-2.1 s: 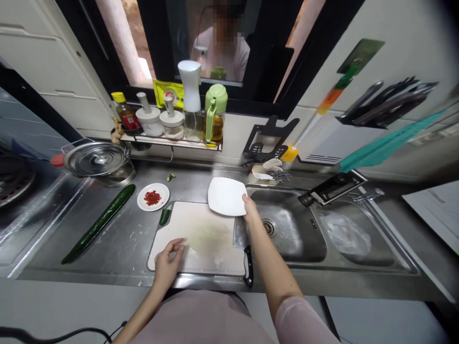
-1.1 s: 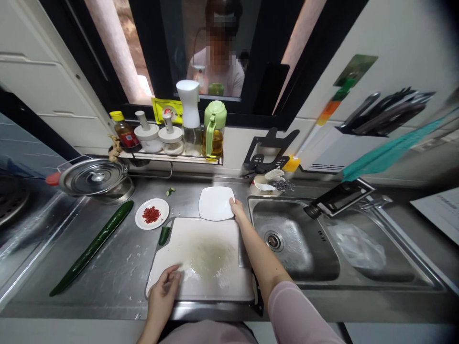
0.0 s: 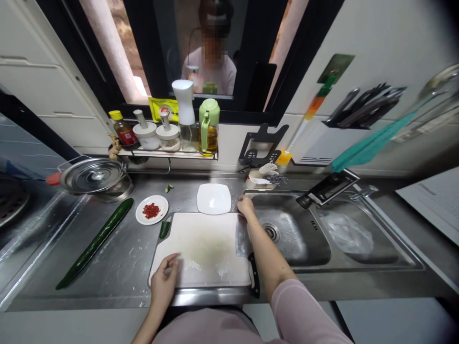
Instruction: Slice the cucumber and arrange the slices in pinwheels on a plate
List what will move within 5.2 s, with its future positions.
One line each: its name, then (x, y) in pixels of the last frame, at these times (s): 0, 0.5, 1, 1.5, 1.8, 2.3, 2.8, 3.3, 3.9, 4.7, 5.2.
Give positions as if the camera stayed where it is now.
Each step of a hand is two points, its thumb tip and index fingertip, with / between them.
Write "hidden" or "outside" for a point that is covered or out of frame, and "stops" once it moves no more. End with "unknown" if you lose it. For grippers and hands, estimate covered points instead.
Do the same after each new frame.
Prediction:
black-handled kitchen knife: (247, 252) (247, 252) (243, 265) (244, 264) (245, 268) (244, 274) (219, 265) (206, 265) (201, 261) (201, 255) (201, 252)
short cucumber piece: (164, 229) (164, 229) (164, 226) (164, 224) (171, 227) (183, 240) (187, 248) (190, 246) (186, 248) stops
left hand: (178, 260)/(176, 254) (168, 247)/(164, 238) (165, 231)/(158, 225) (168, 226)/(163, 221) (169, 231)/(171, 222) (180, 243)/(181, 233) (184, 252)/(186, 243) (182, 254)/(190, 246) stops
right hand: (238, 202)/(238, 198) (271, 240)/(282, 232) (251, 257)/(254, 251) (247, 261)/(252, 248) (249, 262)/(253, 249) (247, 265)/(247, 258) (222, 256)/(222, 257) (210, 265)/(210, 263) (208, 269)/(204, 267) (208, 269)/(203, 267) (207, 267)/(202, 263)

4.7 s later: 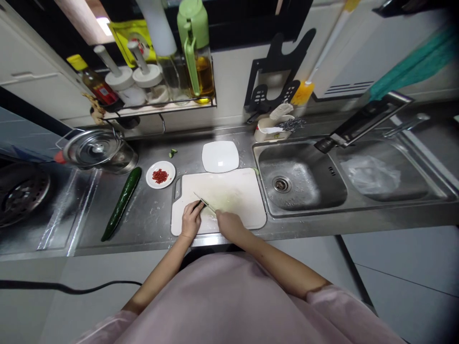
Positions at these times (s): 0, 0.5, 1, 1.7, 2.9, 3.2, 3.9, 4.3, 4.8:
black-handled kitchen knife: (210, 206) (209, 205) (210, 205) (212, 204) (236, 209) (231, 203) stops
thin cucumber slice: hidden hidden hidden (207, 201) (219, 194) (192, 186) (189, 179) stops
left hand: (197, 210)/(204, 204) (198, 209)/(205, 203) (198, 209)/(204, 203) (198, 210)/(204, 202) (217, 192)/(217, 192) (190, 185)/(190, 183) (187, 180)/(188, 178) (187, 179)/(188, 178) (189, 186)/(190, 182)
right hand: (222, 219)/(218, 218) (222, 217)/(216, 215) (222, 218)/(217, 216) (220, 213)/(219, 213) (241, 218)/(237, 206) (241, 216)/(238, 204) (239, 212)/(237, 201) stops

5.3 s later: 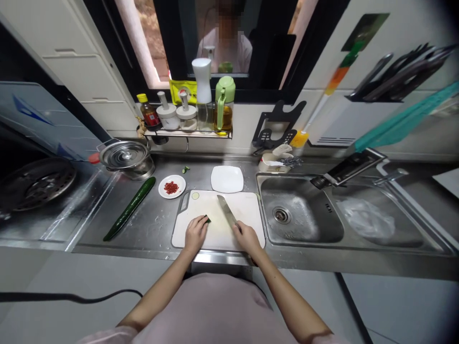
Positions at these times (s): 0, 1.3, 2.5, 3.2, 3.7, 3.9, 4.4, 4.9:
black-handled kitchen knife: (229, 216) (215, 227) (212, 222) (211, 220) (211, 220) (211, 220) (213, 220) (221, 217)
right hand: (235, 225)/(234, 229) (224, 239)/(222, 239) (222, 235)/(218, 235) (221, 234)/(217, 233) (219, 232)/(216, 231) (220, 231)/(216, 230) (221, 229)/(219, 228) (226, 230)/(224, 219)

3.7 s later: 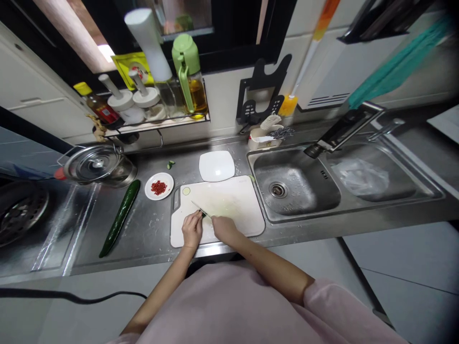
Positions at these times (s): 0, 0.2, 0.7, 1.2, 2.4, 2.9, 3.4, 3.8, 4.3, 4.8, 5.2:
black-handled kitchen knife: (207, 214) (207, 214) (208, 213) (215, 210) (211, 219) (214, 221) (236, 212) (241, 211) (237, 210) stops
thin cucumber slice: hidden hidden hidden (207, 209) (207, 209) (207, 209) (207, 209) (209, 208) (210, 208) (209, 208) (192, 190)
left hand: (200, 218)/(203, 214) (200, 217)/(202, 214) (200, 218)/(203, 213) (198, 218)/(200, 212) (203, 219)/(199, 212) (203, 220)/(200, 212) (208, 211)/(204, 206) (208, 208)/(208, 206) (207, 207)/(209, 205) (207, 208)/(209, 207) (189, 189)/(192, 186)
right hand: (217, 224)/(214, 224) (217, 223)/(213, 222) (218, 221)/(216, 220) (223, 222)/(219, 211) (220, 230)/(219, 228) (226, 234)/(223, 231) (242, 222)/(241, 221) (246, 220)/(244, 219) (241, 219)/(240, 218) stops

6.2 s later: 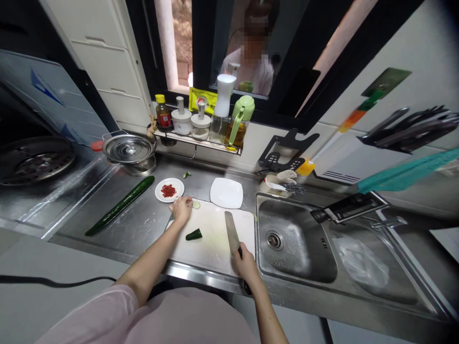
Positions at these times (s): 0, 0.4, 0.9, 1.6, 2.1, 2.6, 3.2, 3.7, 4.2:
black-handled kitchen knife: (233, 238) (232, 237) (213, 242) (207, 243) (205, 243) (203, 240) stops
left hand: (191, 201)/(191, 200) (192, 228)/(194, 227) (194, 233)/(198, 231) stops
right hand: (236, 249)/(233, 246) (235, 248)/(234, 248) (219, 259)/(218, 258) (213, 262)/(213, 260) (212, 263)/(211, 261) (212, 261)/(209, 259) (211, 261)/(208, 257) (210, 258)/(208, 255) (211, 256)/(209, 254)

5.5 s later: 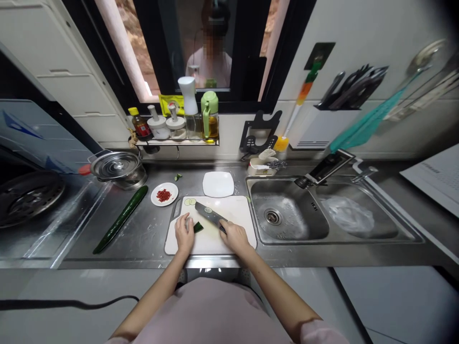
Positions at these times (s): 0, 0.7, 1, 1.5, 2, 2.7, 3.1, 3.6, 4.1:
black-handled kitchen knife: (214, 218) (226, 224) (231, 225) (233, 223) (232, 222) (223, 224) (222, 229) (221, 231) (218, 228)
thin cucumber slice: (208, 210) (214, 215) (209, 209) (196, 202) stops
left hand: (190, 220)/(190, 213) (212, 213)/(213, 213) (207, 208)/(208, 209) (193, 201)/(194, 202) (194, 200)/(195, 200) (202, 223)/(205, 220) (197, 233)/(201, 224) (198, 233)/(204, 226) (198, 228)/(201, 223)
right hand: (221, 230)/(221, 223) (235, 233)/(231, 223) (241, 236)/(239, 228) (241, 235)/(241, 228) (241, 233)/(239, 226) (235, 236)/(230, 230) (232, 241)/(228, 237) (231, 244)/(227, 243) (225, 238)/(224, 240)

